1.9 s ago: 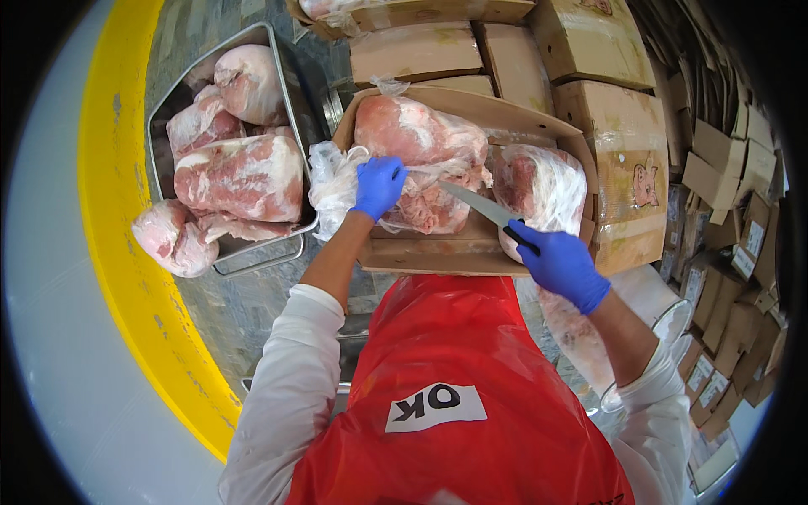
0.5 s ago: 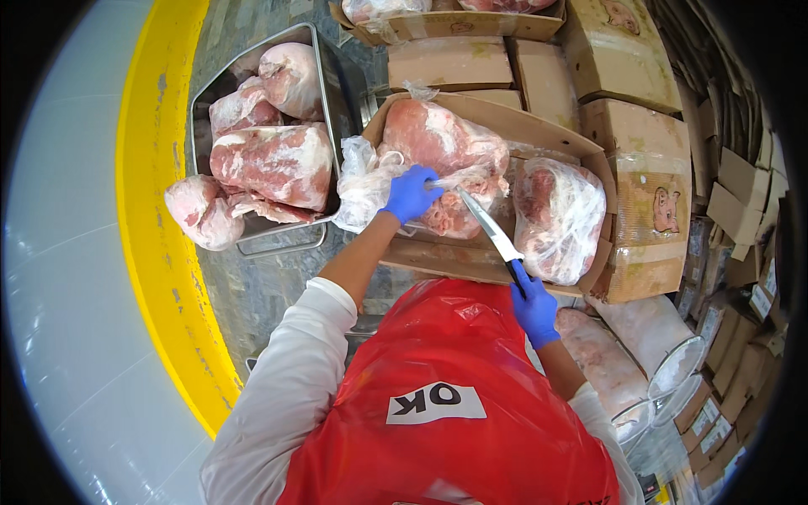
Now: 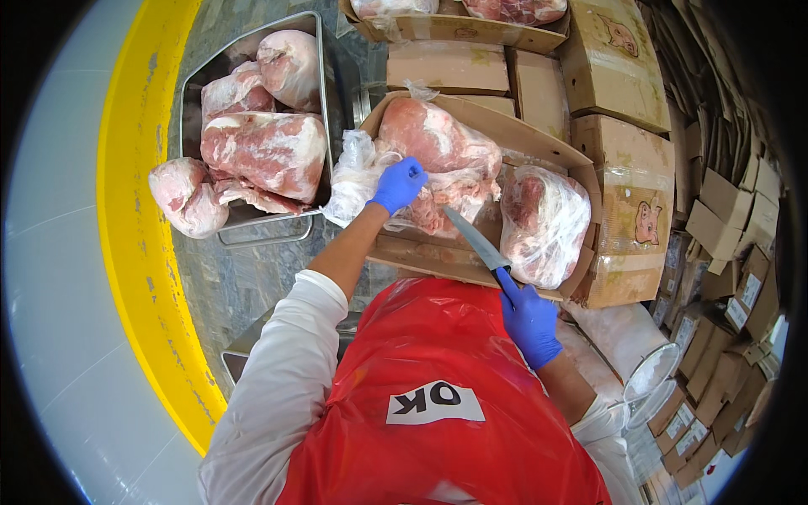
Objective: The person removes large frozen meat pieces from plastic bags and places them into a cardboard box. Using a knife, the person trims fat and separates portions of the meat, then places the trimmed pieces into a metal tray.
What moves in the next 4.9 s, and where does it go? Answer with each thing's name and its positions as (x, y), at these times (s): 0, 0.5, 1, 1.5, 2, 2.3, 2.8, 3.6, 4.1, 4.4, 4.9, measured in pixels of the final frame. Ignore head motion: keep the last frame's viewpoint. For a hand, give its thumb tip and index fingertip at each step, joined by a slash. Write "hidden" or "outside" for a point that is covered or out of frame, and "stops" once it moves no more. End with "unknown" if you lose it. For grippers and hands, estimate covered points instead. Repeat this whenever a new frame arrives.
black-handled knife: (489, 254) (462, 228) (482, 239) (475, 237) (492, 256) (506, 259) (488, 265) (582, 230) (590, 231) (588, 211) (586, 211)
large raw pork piece: (438, 160) (438, 160) (438, 160) (438, 160) (438, 160) (438, 160) (438, 160) (431, 166) (423, 168) (426, 169) (434, 162)
clear plastic bag: (366, 182) (365, 185) (363, 185) (361, 180) (372, 183) (378, 183) (366, 176) (376, 202) (396, 221) (406, 227) (388, 205)
left hand: (420, 174)/(416, 173) (401, 176)/(391, 147) (397, 170)/(392, 142) (411, 186)/(400, 157) (434, 202)/(433, 198) (436, 195)/(435, 192) (410, 188)/(406, 156) (405, 210)/(403, 197) (395, 190)/(398, 187) (398, 200)/(404, 203) (394, 173)/(389, 169)
right hand: (507, 295)/(501, 270) (491, 266)/(473, 231) (503, 273)/(493, 253) (489, 272)/(482, 251) (510, 304)/(508, 277) (520, 313)/(522, 287) (506, 315)/(505, 288) (572, 254)/(584, 250) (584, 263)/(595, 259) (580, 229)/(593, 223) (422, 216)/(420, 199)

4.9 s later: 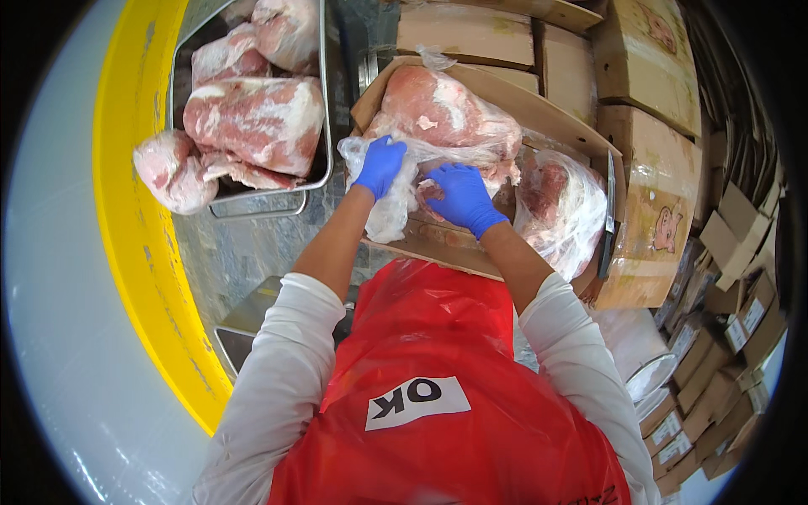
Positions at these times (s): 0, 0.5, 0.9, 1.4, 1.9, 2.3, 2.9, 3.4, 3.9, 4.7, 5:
clear plastic bag: (393, 181) (401, 169) (413, 138) (393, 149) (384, 167) (404, 189) (401, 164) (395, 153) (401, 145) (413, 135) (414, 136)
left hand: (402, 146)/(396, 140) (411, 129)/(413, 131) (443, 102)/(427, 83) (430, 155)/(417, 127) (431, 172)/(419, 159) (418, 155)/(407, 146) (421, 157)/(416, 142) (411, 170)/(406, 149) (384, 131)/(386, 123) (429, 151)/(408, 115) (432, 145)/(412, 120)
right hand: (430, 197)/(428, 178) (450, 212)/(435, 196) (443, 218)/(434, 197) (434, 185)/(432, 178) (442, 177)/(436, 170) (433, 216)/(428, 197) (468, 161)/(471, 144) (490, 135)/(486, 132) (484, 134)/(484, 130) (497, 127)/(495, 133) (508, 129)/(505, 139)

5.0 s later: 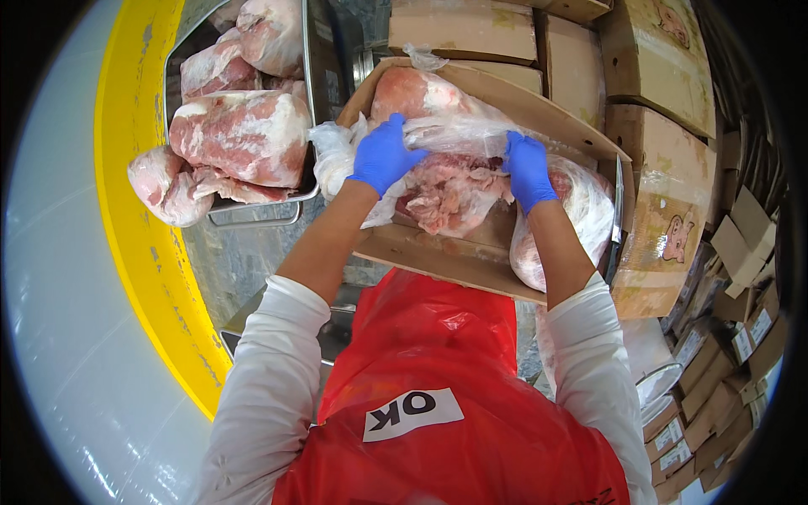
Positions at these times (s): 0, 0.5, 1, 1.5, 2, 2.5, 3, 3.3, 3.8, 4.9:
large raw pork piece: (444, 151) (471, 172) (443, 155) (439, 153) (439, 153) (439, 153) (439, 153) (439, 153) (437, 168) (457, 170)
clear plastic bag: (407, 143) (411, 155) (389, 154) (389, 152) (388, 169) (409, 228) (390, 215) (395, 199) (417, 233) (417, 152)
left hand: (425, 152)/(403, 125) (410, 143)/(401, 134) (386, 170)/(375, 166) (383, 165)/(370, 149) (383, 189)/(372, 186) (436, 268)/(425, 270) (393, 240)/(369, 212) (395, 215)/(379, 204) (443, 248)/(430, 248) (468, 182)/(496, 154)
right hand: (508, 132)/(504, 143) (530, 153)/(536, 164) (516, 136)/(526, 131) (502, 176)/(509, 173) (543, 171)/(547, 166) (448, 224)/(447, 203) (481, 231)/(483, 209) (586, 253)/(606, 242) (591, 261)/(604, 259) (596, 257)/(610, 253)

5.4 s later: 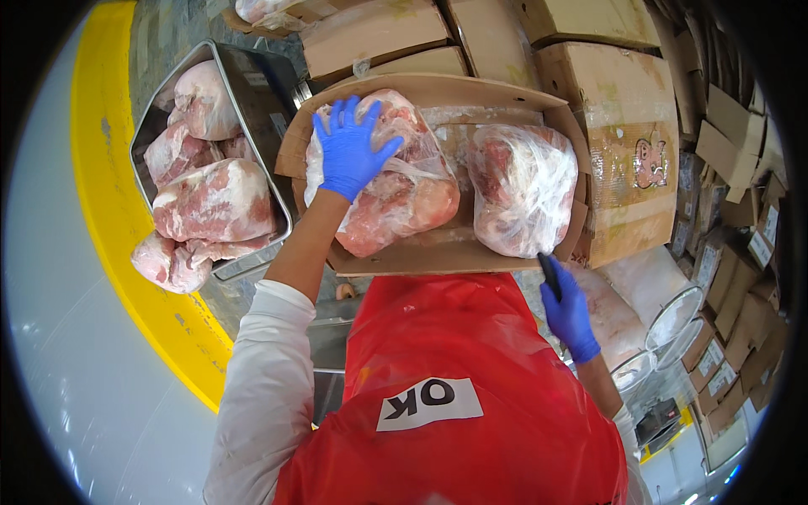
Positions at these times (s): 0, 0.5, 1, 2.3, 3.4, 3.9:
black-handled knife: (543, 256) (459, 249) (465, 237) (473, 195) (494, 278) (488, 282)
left hand: (395, 140)/(377, 105) (389, 122)/(366, 99) (390, 119)/(370, 101) (383, 122)/(365, 104) (366, 114)/(350, 101) (410, 183)/(421, 164)
right hand: (544, 284)/(550, 255) (503, 302)/(496, 272) (499, 289)/(490, 259) (512, 217)/(508, 207) (498, 326)/(500, 303) (496, 329)/(497, 304)

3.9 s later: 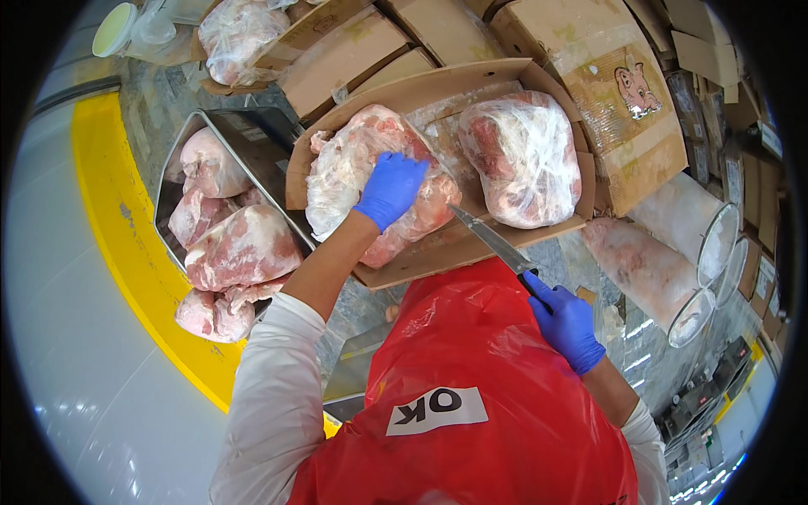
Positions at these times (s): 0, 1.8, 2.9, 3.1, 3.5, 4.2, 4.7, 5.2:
black-handled knife: (508, 254) (460, 201) (479, 258) (480, 252) (470, 256) (471, 255) (475, 260) (488, 266)
clear plastic bag: (351, 183) (353, 173) (338, 195) (339, 201) (344, 194) (344, 213) (330, 209) (335, 199)
left hand: (414, 183)/(419, 163) (358, 188)/(342, 151) (368, 216)/(362, 220) (358, 236)/(352, 242) (412, 198)/(418, 224) (357, 266)/(364, 280) (392, 213)/(391, 191) (365, 208)/(366, 205)
right hand: (533, 303)/(527, 277) (486, 242)/(476, 220) (512, 301)/(499, 277) (515, 297)/(502, 271) (500, 301)/(488, 274) (499, 299)/(487, 273) (503, 304)/(493, 279) (512, 313)/(506, 289)

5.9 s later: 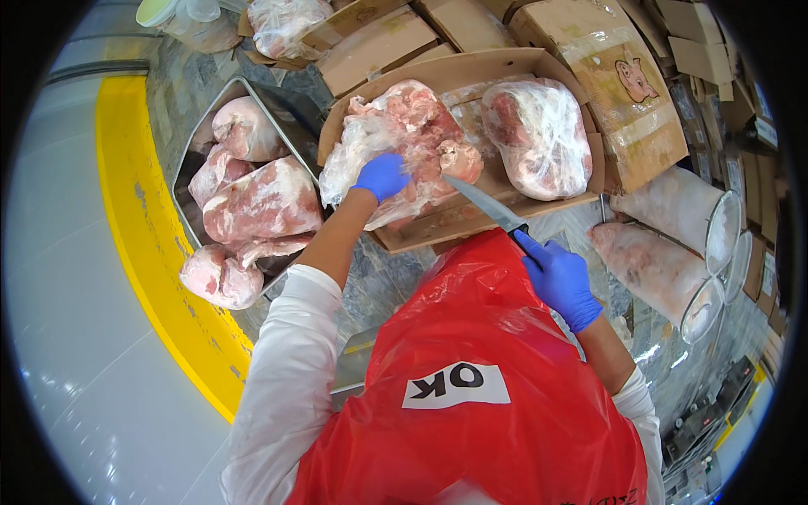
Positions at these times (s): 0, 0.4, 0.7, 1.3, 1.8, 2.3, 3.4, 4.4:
black-handled knife: (502, 216) (496, 219) (479, 208) (473, 197) (474, 204) (484, 203) (498, 235) (521, 239)
clear plastic bag: (365, 162) (364, 160) (361, 162) (356, 162) (355, 159) (357, 162) (364, 182) (362, 175)
left hand: (407, 172)/(398, 168) (403, 173)/(399, 177) (400, 171)/(398, 174) (401, 167)/(400, 171) (399, 156)/(402, 161) (328, 116)/(332, 121) (405, 247)/(398, 239) (405, 231)/(404, 230)
right hand: (527, 262)/(517, 234) (523, 266)/(512, 238) (506, 250)/(495, 223) (502, 231)/(485, 205) (505, 242)/(492, 218) (511, 238)/(498, 214) (525, 274)/(517, 251) (540, 278)/(535, 255)

